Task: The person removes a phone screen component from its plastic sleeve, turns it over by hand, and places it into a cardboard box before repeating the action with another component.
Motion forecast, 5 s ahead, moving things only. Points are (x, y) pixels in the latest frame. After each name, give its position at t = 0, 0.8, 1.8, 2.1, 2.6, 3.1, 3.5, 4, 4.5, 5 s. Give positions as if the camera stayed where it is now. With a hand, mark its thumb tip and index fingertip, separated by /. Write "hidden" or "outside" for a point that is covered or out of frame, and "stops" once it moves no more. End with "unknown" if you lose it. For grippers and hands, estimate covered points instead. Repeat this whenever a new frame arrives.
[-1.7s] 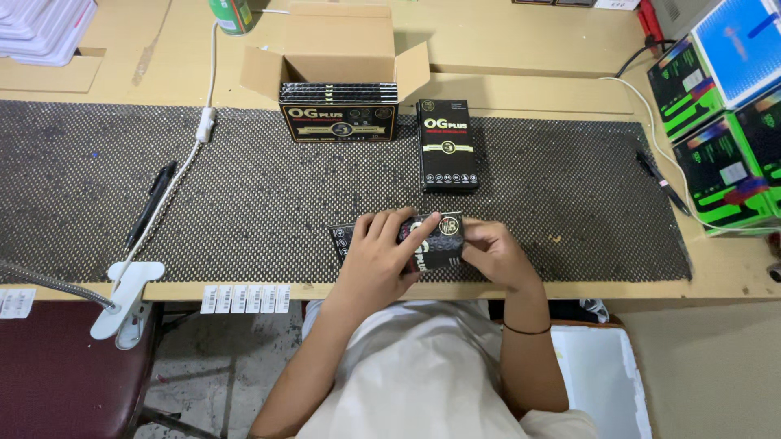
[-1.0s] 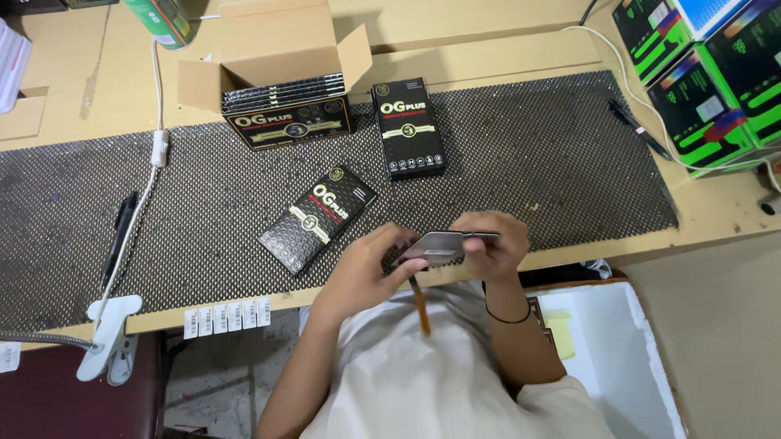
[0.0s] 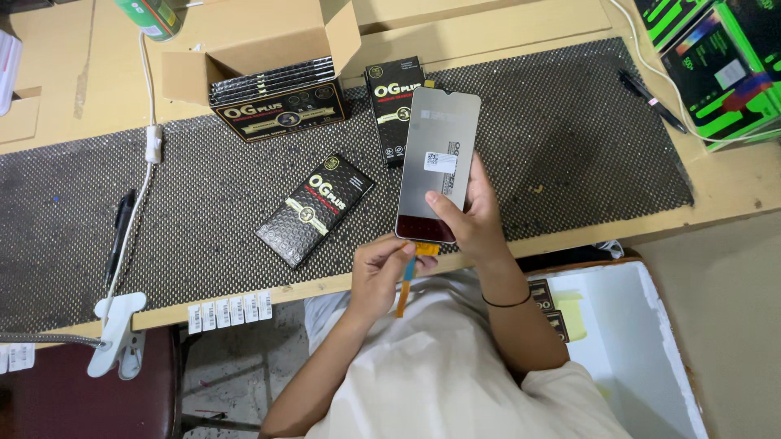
phone screen with orange flex cable: (437, 166) (433, 169) (456, 147) (453, 146) (452, 146) (445, 151) (390, 203) (374, 234) (388, 180) (412, 192)
left hand: (418, 245)/(428, 262) (428, 254)/(423, 255) (416, 298)/(410, 264) (422, 313)/(422, 304) (428, 321)/(427, 308) (433, 315)/(422, 294) (400, 261)/(408, 267) (394, 265)/(389, 248) (339, 226)/(339, 206) (393, 243)/(372, 197)
right hand: (429, 194)/(446, 140) (422, 201)/(439, 147) (445, 170)/(468, 121) (445, 166)/(467, 119) (442, 166)/(463, 120) (436, 171)/(454, 126) (408, 209)/(395, 174) (399, 218)/(387, 244) (437, 186)/(459, 136) (469, 160)/(473, 157)

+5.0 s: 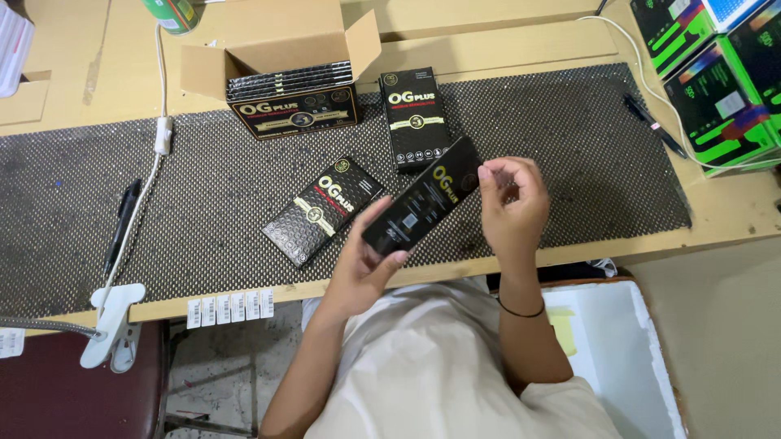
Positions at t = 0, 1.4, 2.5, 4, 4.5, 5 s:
phone screen with orange flex cable: (423, 198) (400, 193) (401, 195) (407, 244) (408, 208) (395, 195)
left hand: (402, 246)/(384, 200) (381, 268)/(347, 211) (385, 265)/(357, 207) (345, 238)/(364, 228) (351, 224)/(371, 210) (344, 222)/(365, 206)
right hand: (481, 169)/(484, 168) (506, 226)/(541, 204) (500, 209)/(526, 195) (475, 194)/(495, 185) (476, 181)/(500, 168) (381, 258)/(373, 237)

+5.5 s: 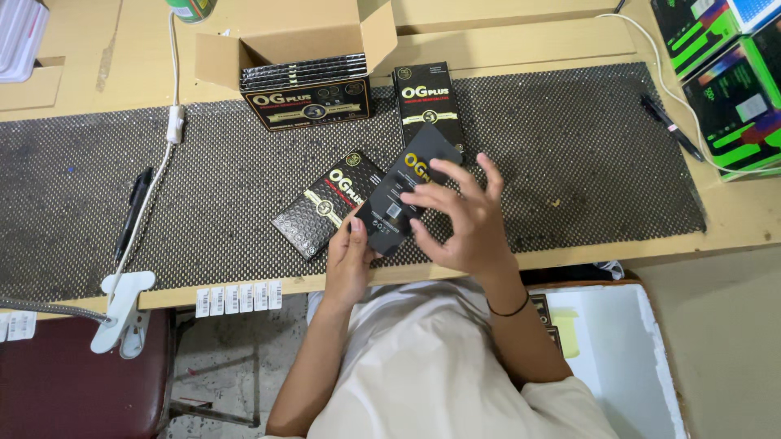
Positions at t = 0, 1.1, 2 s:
phone screen with orange flex cable: (406, 189) (386, 168) (395, 171)
left hand: (355, 220)/(371, 200) (351, 225)/(355, 191) (357, 227)/(365, 196)
right hand: (411, 221)/(410, 195) (382, 228)/(395, 195) (408, 206)/(402, 196)

